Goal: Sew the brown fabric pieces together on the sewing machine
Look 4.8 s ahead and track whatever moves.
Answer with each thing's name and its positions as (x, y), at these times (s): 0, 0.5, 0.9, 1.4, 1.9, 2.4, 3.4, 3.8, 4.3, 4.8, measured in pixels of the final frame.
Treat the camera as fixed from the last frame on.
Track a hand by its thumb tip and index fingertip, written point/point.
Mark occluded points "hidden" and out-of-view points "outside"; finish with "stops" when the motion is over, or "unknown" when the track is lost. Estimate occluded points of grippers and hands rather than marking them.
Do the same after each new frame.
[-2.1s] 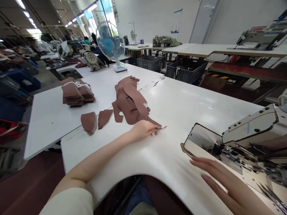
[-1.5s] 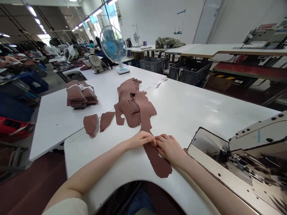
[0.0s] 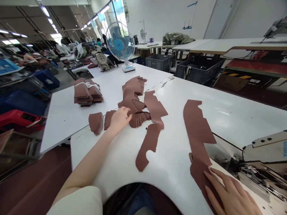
long brown fabric piece: (199, 146) (206, 146) (213, 139) (224, 147) (221, 144) (221, 144) (218, 137) (221, 135) (222, 133) (224, 131)
small white-backed fabric piece: hidden (110, 107) (208, 150) (218, 160) (229, 171) (230, 173) (233, 169) (232, 168) (236, 167) (235, 164)
left hand: (130, 116)/(130, 113) (109, 107)/(110, 102) (196, 144)/(202, 147) (207, 157)/(208, 157) (219, 171)/(227, 179) (219, 172)/(228, 179) (223, 166)/(233, 172) (225, 166)/(230, 170) (226, 168)/(227, 171) (230, 165)/(226, 170)
right hand: (208, 186)/(201, 170) (211, 179)/(204, 162) (211, 183)/(211, 168) (229, 191)/(220, 175) (244, 199)/(228, 184) (244, 197)/(229, 184) (243, 191)/(229, 175) (241, 190)/(230, 175) (242, 194)/(229, 175) (228, 185)/(220, 173)

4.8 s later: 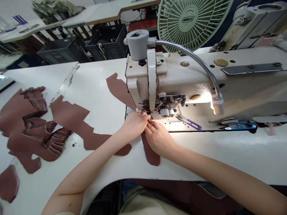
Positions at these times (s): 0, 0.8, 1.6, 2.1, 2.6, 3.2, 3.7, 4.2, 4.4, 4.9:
long brown fabric piece: (127, 99) (120, 87) (124, 86) (127, 87) (128, 87) (120, 125) hidden hidden hidden hidden
long brown fabric piece: (82, 128) (82, 128) (82, 128) (82, 128) (82, 128) (82, 128) (82, 128) (82, 128) (81, 135) (117, 115)
small white-backed fabric piece: (146, 115) (147, 117) hidden hidden hidden (141, 135) (123, 184) hidden hidden hidden
left hand: (143, 119)/(144, 123) (144, 119)/(148, 123) (143, 117)/(146, 118) (143, 117)/(145, 118) (132, 105)/(140, 104) (87, 84)/(98, 80) (128, 199)/(139, 180) (27, 201)/(43, 186) (11, 186)/(14, 183) outside
right hand: (148, 133)/(143, 128) (140, 143)/(137, 130) (132, 139)/(135, 124) (133, 136)/(136, 124) (135, 134)/(133, 122) (156, 154)/(147, 154) unknown

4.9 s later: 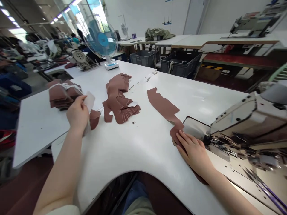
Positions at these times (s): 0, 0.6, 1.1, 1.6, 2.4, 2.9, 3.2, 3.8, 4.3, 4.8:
long brown fabric piece: (174, 121) (180, 114) (189, 123) (191, 123) (189, 121) (190, 121) (190, 118) (190, 117) (190, 114) (191, 109)
small white-backed fabric piece: (89, 100) (186, 128) (198, 141) (200, 141) (202, 144) (205, 145) (206, 144) (205, 141) (206, 137) (207, 138)
left hand: (90, 101)/(92, 98) (175, 135)/(182, 132) (189, 143)/(191, 144) (193, 144)/(196, 149) (194, 146)/(202, 150) (198, 146)/(206, 149) (199, 145)/(205, 148) (197, 144)/(200, 147) (202, 143)/(202, 148) (202, 142)/(200, 148)
right hand: (179, 144)/(175, 134) (189, 149)/(184, 140) (205, 162)/(195, 152) (206, 162)/(196, 152) (212, 163)/(201, 151) (217, 162)/(206, 151) (217, 160)/(205, 150) (213, 165)/(203, 155) (207, 162)/(203, 150) (201, 158)/(195, 160)

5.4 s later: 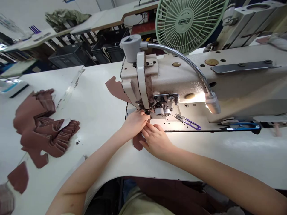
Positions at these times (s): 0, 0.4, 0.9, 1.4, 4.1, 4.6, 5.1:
long brown fabric piece: (118, 91) (118, 90) (122, 90) (125, 90) hidden hidden hidden
left hand: (143, 119)/(145, 124) (142, 119)/(147, 122) (140, 117)/(147, 118) (141, 117)/(147, 116) (49, 138)/(46, 134) (49, 142)/(44, 135) (7, 130)/(13, 124)
right hand: (140, 141)/(141, 129) (137, 142)/(138, 128) (137, 134)/(138, 123) (137, 132)/(139, 122) unknown

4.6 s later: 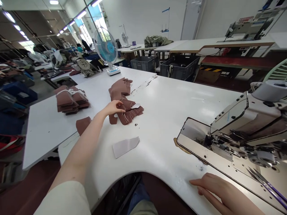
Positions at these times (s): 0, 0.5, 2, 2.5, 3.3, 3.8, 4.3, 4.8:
long brown fabric piece: hidden (120, 99) (190, 119) (193, 121) (194, 125) (194, 124) (192, 118) (193, 115)
small white-backed fabric piece: (125, 147) (125, 147) (190, 134) (195, 132) (203, 145) (202, 145) (205, 146) (205, 145)
left hand: (125, 110)/(123, 105) (122, 94)/(123, 91) (182, 138)/(189, 139) (188, 140)/(193, 142) (197, 146)/(208, 147) (198, 146)/(207, 147) (202, 145)/(210, 144) (202, 144)/(207, 144)
right hand: (199, 187)/(190, 185) (191, 174)/(182, 162) (202, 158)/(196, 150) (206, 157)/(199, 150) (208, 158)/(200, 150) (206, 157)/(200, 150) (210, 157)/(205, 148) (209, 155)/(202, 147)

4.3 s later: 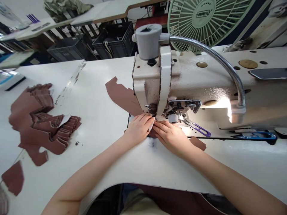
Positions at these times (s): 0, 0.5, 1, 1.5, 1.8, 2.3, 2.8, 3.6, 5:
long brown fabric piece: (130, 105) (129, 101) (127, 98) (128, 99) (127, 98) (122, 88) (121, 87) (129, 88) (129, 146)
small white-backed fabric piece: (152, 124) (152, 122) (150, 118) (151, 119) (152, 119) (153, 120) (152, 120) hidden (173, 152)
left hand: (148, 125)/(154, 120) (148, 124)/(153, 121) (145, 126)/(149, 127) (147, 124)/(147, 128) (149, 121)/(147, 126) (148, 123)/(149, 128) (148, 121)/(148, 127) (147, 118)/(150, 118) (112, 154)/(120, 145)
right hand: (156, 132)/(151, 126) (154, 132)/(149, 127) (155, 135)/(151, 130) (155, 134)/(151, 130) (151, 140)/(149, 137) (142, 149)/(141, 136) (136, 147)/(139, 130) (137, 139)/(140, 123) (190, 177)/(180, 182)

